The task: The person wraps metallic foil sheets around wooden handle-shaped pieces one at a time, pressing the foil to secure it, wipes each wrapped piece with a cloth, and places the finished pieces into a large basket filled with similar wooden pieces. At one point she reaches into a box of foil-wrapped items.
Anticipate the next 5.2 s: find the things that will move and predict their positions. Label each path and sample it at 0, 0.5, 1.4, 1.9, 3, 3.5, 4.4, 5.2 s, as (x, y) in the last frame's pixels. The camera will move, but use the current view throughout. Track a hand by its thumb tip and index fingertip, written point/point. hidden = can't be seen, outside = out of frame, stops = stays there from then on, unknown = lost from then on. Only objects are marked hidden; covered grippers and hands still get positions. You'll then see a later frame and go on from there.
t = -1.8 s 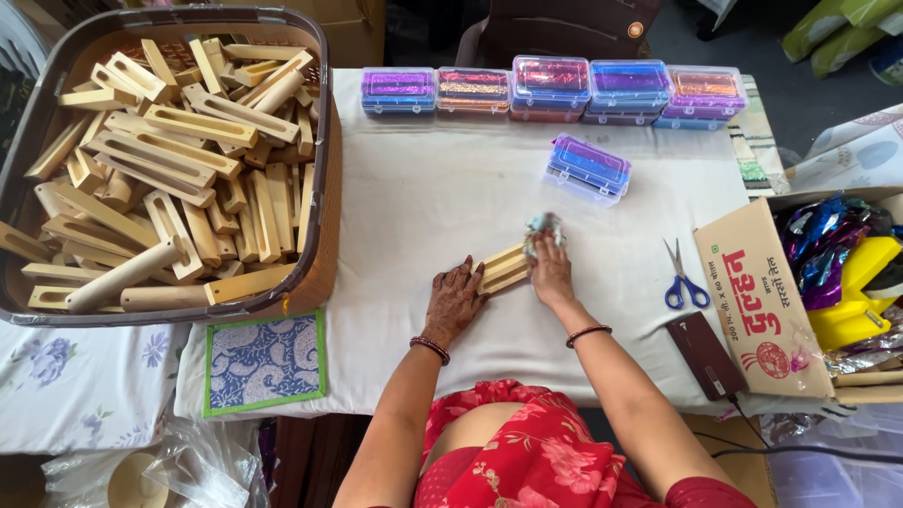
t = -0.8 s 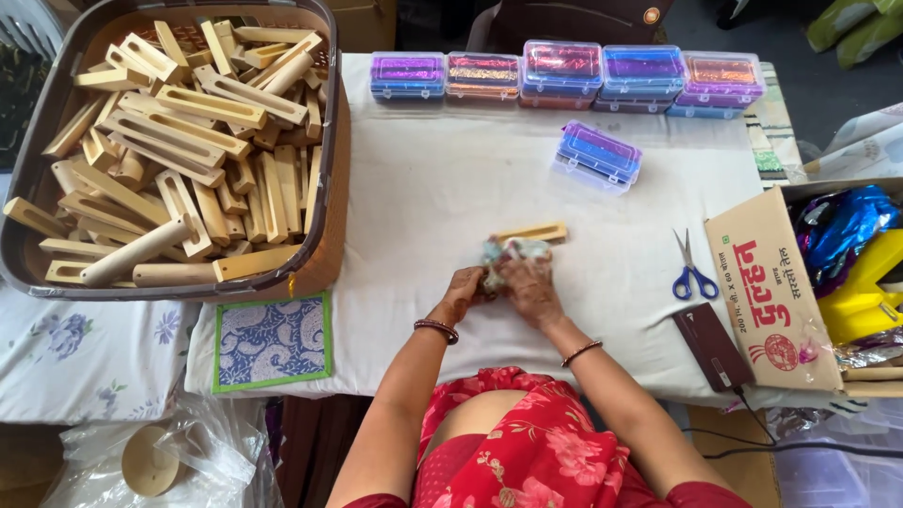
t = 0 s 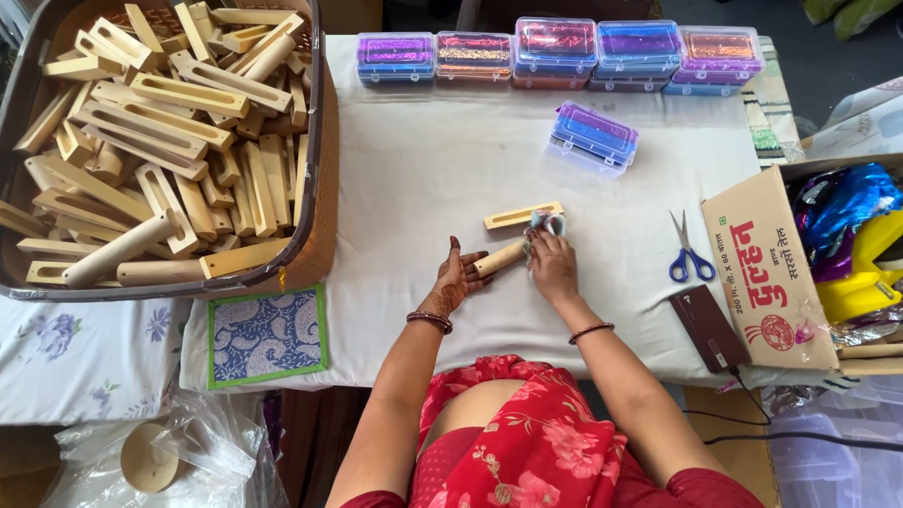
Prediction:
patterned wiping cloth: (545, 226) (549, 226) (493, 247) (503, 242) (538, 229) (527, 227) (498, 215) (486, 216)
slotted wooden handle piece: (522, 216) (522, 216) (522, 216) (522, 216) (522, 216) (522, 216) (500, 237) (478, 239)
left hand: (452, 236)/(485, 255) (451, 237)/(483, 255) (450, 238)/(480, 255) (450, 237)/(481, 255) (453, 236)/(482, 252) (457, 238)/(483, 249) (475, 245)/(483, 244) (429, 229)/(459, 239)
right hand: (529, 253)/(529, 237) (535, 250)/(535, 234) (494, 274)/(488, 266) (496, 268)/(492, 265) (523, 256)/(520, 243) (519, 253)/(513, 243) (504, 252)/(498, 230) (485, 254)/(476, 236)

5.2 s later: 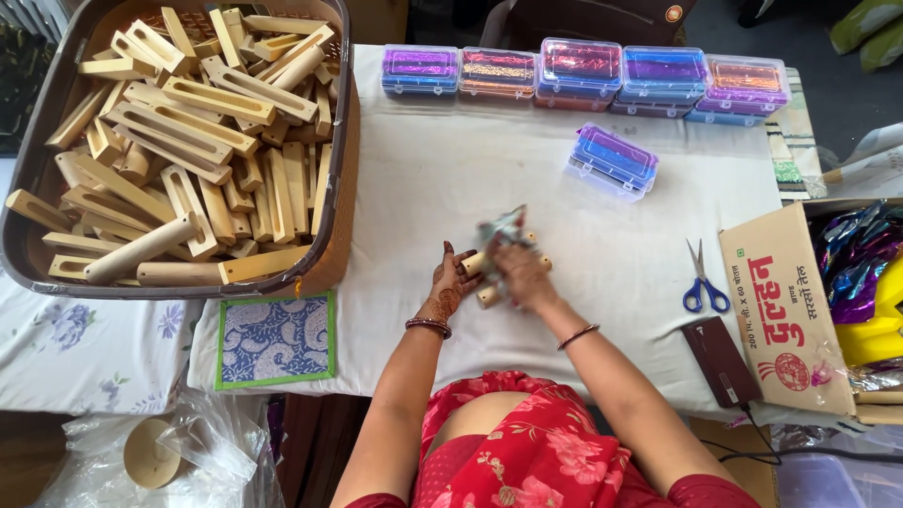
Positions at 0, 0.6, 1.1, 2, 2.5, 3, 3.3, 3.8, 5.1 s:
patterned wiping cloth: (504, 231) (498, 238) (489, 243) (532, 248) (542, 235) (534, 232) (520, 238) (539, 238) (515, 252)
slotted wooden handle piece: (504, 284) (504, 284) (504, 284) (503, 280) (496, 274) (487, 274) (481, 275) (492, 276) (498, 287)
left hand: (446, 241)/(474, 253) (445, 243)/(475, 256) (446, 243)/(473, 256) (493, 287)/(476, 240) (475, 291)/(470, 255) (478, 294)/(470, 255) (480, 293)/(471, 255) (481, 295)/(470, 256) outside
right hand: (500, 269)/(492, 251) (510, 261)/(489, 246) (491, 279)/(479, 254) (529, 272)/(520, 252) (526, 261)/(524, 242) (515, 272)/(514, 252) (499, 264)/(496, 245) (511, 263)/(510, 244) (503, 281)/(501, 258)

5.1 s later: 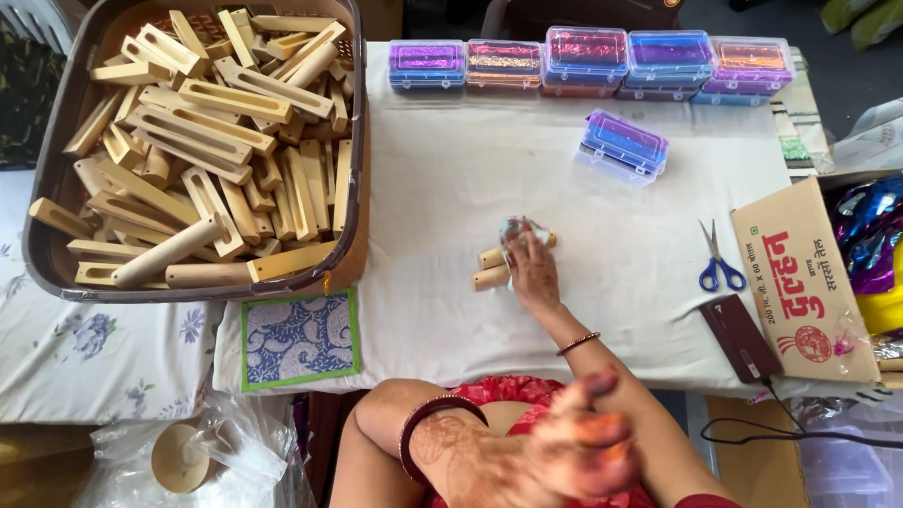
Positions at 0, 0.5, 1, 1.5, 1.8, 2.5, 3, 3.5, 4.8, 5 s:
patterned wiping cloth: (519, 233) (512, 233) (501, 248) (522, 223) (535, 226) (514, 218) (494, 219) (537, 215) (513, 237) (527, 229)
slotted wooden handle piece: (509, 251) (509, 251) (522, 235) (495, 240) (496, 236) (512, 234) (517, 236) (498, 236) stops
slotted wooden handle piece: (504, 274) (504, 274) (522, 253) (493, 250) (494, 247) (487, 245) (518, 238) (502, 229) (521, 221) (508, 231)
left hand: (637, 500)/(634, 487) (517, 368)/(508, 355) (492, 283)/(484, 230) (487, 269)/(478, 238) (488, 267)/(479, 240) (487, 266)/(477, 234) (476, 269)/(469, 238) (488, 270)/(485, 248) (481, 238)/(487, 254) (488, 252)/(491, 252)
right hand: (508, 263)/(506, 240) (519, 258)/(512, 240) (518, 277)/(506, 265) (504, 268)/(503, 251) (512, 265)/(510, 249) (492, 256)/(498, 232) (491, 251)/(483, 232) (524, 243)/(516, 226) (499, 269)/(500, 261) (514, 273)/(511, 258)

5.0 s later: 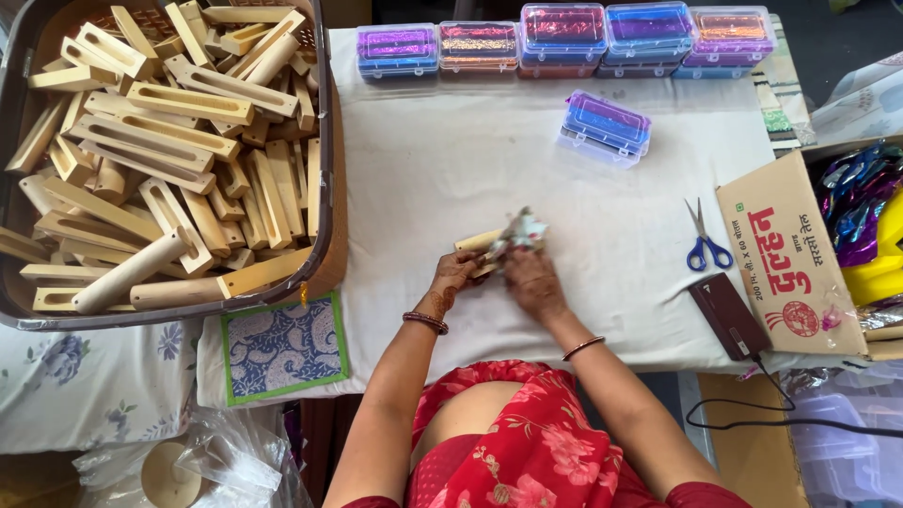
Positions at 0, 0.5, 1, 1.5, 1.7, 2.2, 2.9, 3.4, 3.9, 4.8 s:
patterned wiping cloth: (521, 233) (530, 230) (544, 226) (525, 229) (490, 219) (505, 218) (531, 212) (552, 208) (550, 210) (510, 224)
slotted wooden handle piece: (488, 240) (498, 237) (502, 237) (491, 230) (499, 221) (502, 217) (491, 245) (504, 240) (505, 236) hidden
slotted wooden handle piece: (491, 267) (491, 267) (491, 267) (491, 267) (491, 267) (491, 267) (503, 271) (509, 267) (508, 268) hidden
left hand: (480, 256)/(484, 256) (471, 253)/(477, 234) (474, 257)/(488, 241) (466, 239)/(479, 232) (467, 245)/(469, 233) (477, 259)/(479, 241) (493, 279)/(488, 248) (492, 277)/(486, 252) (492, 281)/(487, 249) (493, 280)/(490, 259)
right hand: (509, 279)/(505, 263) (519, 269)/(515, 250) (529, 261)/(526, 241) (523, 254)/(518, 237) (484, 266)/(480, 245) (501, 252)/(492, 235) (499, 245)/(517, 218) (532, 227)/(531, 209) (529, 246)/(530, 227) (508, 257)/(501, 243)

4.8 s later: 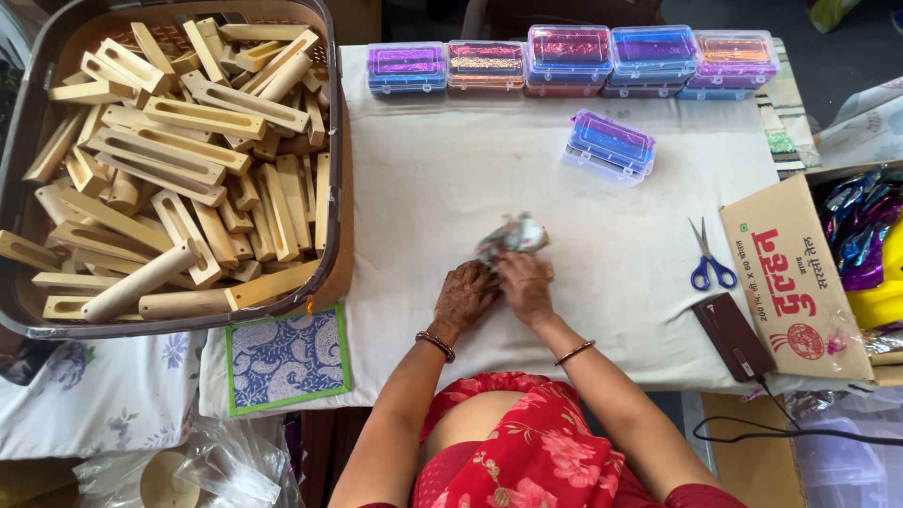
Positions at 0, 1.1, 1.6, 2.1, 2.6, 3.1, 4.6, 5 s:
patterned wiping cloth: (514, 238) (509, 239) (545, 221) (569, 231) (544, 248) (536, 239) (553, 238) (517, 242)
slotted wooden handle piece: hidden (542, 273) (517, 280) (523, 287) (520, 285) (516, 275) (525, 265) (509, 272)
left hand: (496, 294)/(494, 273) (493, 297)/(488, 274) (496, 290)/(488, 263) (498, 291)/(488, 260) (488, 285)/(484, 261) (490, 283)/(485, 272) (487, 277)/(492, 253) (486, 275)/(483, 248)
right hand: (511, 271)/(505, 257) (506, 270)/(503, 248) (509, 259)/(531, 236) (558, 260)/(555, 244) (539, 275)/(536, 255) (544, 253)/(542, 230) (551, 240)/(553, 218) (521, 262)/(524, 242)

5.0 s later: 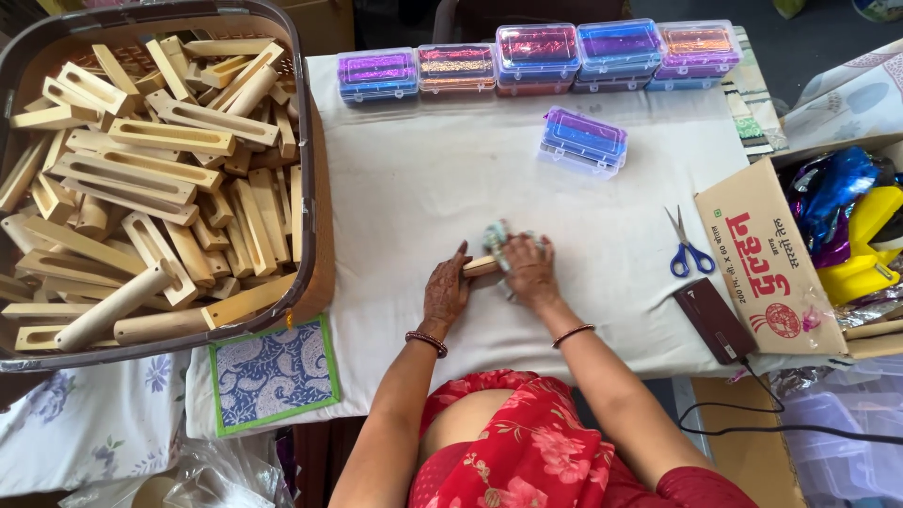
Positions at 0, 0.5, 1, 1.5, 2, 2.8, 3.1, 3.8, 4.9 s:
patterned wiping cloth: (498, 243) (505, 236) (523, 264) (524, 222) (515, 219) (493, 231) (488, 237) (520, 220) (460, 299)
slotted wooden handle piece: (485, 262) (488, 259) (501, 265) (497, 260) (489, 262) (461, 226) (468, 267) (480, 241) (468, 219)
slotted wooden handle piece: (487, 272) (488, 269) (501, 273) (501, 265) (492, 266) (468, 229) (471, 271) (485, 245) (468, 223)
left hand: (469, 277)/(465, 250) (482, 272)/(480, 262) (487, 276)/(489, 249) (491, 257)/(505, 248) (479, 255)/(499, 245) (445, 233)/(465, 217) (463, 246)/(482, 245) (463, 240)/(482, 233) (447, 224)/(465, 212)
right hand: (503, 262)/(505, 242) (500, 268)/(498, 240) (519, 241)/(527, 243) (522, 210)/(526, 203) (514, 223)/(519, 211) (486, 237)/(497, 229) (476, 244)/(483, 223) (515, 206)/(518, 197) (443, 278)/(444, 269)

